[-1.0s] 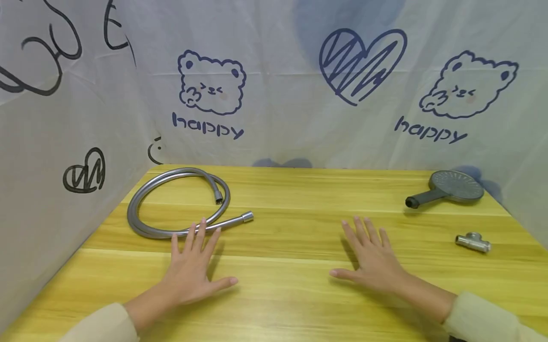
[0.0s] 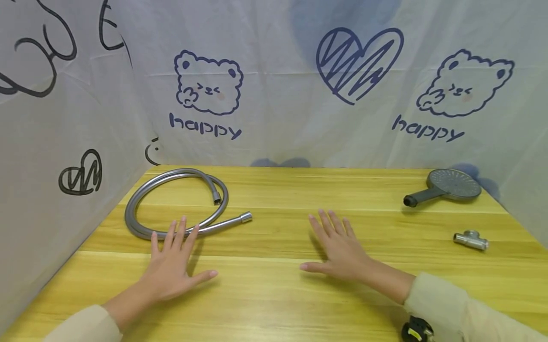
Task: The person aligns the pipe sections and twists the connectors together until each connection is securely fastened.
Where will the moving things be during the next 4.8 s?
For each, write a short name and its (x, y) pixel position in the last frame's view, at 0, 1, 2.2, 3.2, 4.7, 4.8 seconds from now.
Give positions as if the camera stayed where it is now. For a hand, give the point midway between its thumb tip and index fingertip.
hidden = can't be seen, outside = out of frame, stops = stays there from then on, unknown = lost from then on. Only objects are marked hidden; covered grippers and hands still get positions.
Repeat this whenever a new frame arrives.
right hand: (302, 236) (288, 236) unknown

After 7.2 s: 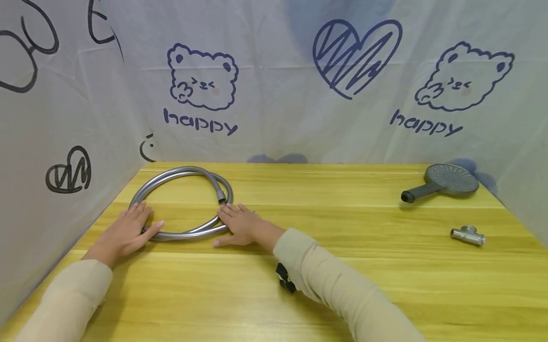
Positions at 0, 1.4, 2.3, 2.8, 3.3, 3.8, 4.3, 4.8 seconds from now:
coiled silver shower hose: (181, 203) (189, 207) (197, 209) (200, 209) (203, 210) (207, 212) (211, 214) (216, 215)
left hand: (161, 214) (171, 217) (178, 220) unknown

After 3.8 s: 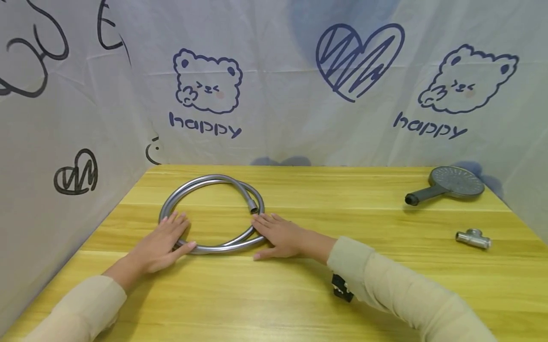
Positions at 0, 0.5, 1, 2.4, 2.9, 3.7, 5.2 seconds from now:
coiled silver shower hose: (211, 214) (215, 216) (220, 217) (230, 220) (232, 220) (237, 222) (237, 222)

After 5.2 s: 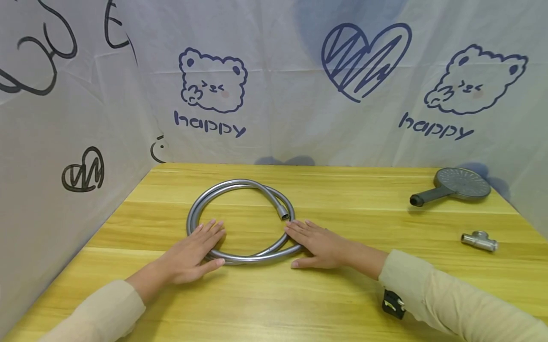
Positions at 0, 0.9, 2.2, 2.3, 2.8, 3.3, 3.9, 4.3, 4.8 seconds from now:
coiled silver shower hose: (241, 221) (248, 224) hidden hidden (267, 221) (268, 218) (270, 215) stops

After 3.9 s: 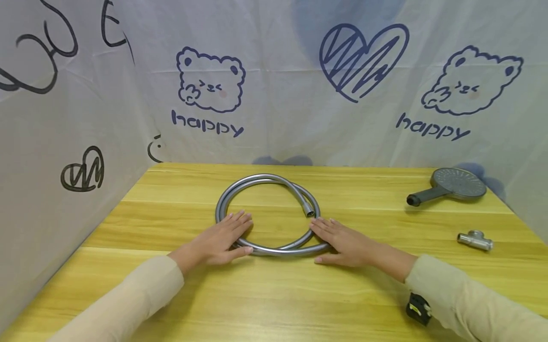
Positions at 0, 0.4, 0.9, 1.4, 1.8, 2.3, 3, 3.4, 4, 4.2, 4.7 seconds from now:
left hand: (251, 232) (252, 231) (256, 232) (271, 236) unknown
right hand: (309, 238) (309, 237) (311, 237) (316, 237) (326, 233) (340, 227) (360, 218) (368, 212) (386, 204) (391, 202) (399, 201)

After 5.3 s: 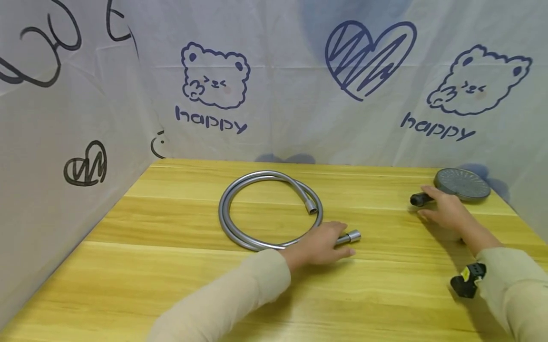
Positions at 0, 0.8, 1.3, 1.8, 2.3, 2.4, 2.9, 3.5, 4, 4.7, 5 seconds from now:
coiled silver shower hose: (271, 212) (272, 212) (271, 212) (271, 212) (269, 212) (268, 212) (265, 212) (263, 212) stops
dark gray shower head: (452, 189) (452, 190) (447, 191) (444, 193) (440, 195) (438, 196) (433, 198) (427, 202) (419, 207) (415, 212) (412, 215)
left hand: (345, 233) (342, 233) (339, 238) (338, 240) (335, 242) (334, 242) (328, 242) (323, 245) (318, 247) stops
right hand: (410, 198) (411, 197) (406, 201) (403, 204) (397, 206) (396, 207) (390, 210) (382, 214) (375, 219) (367, 224) (362, 227)

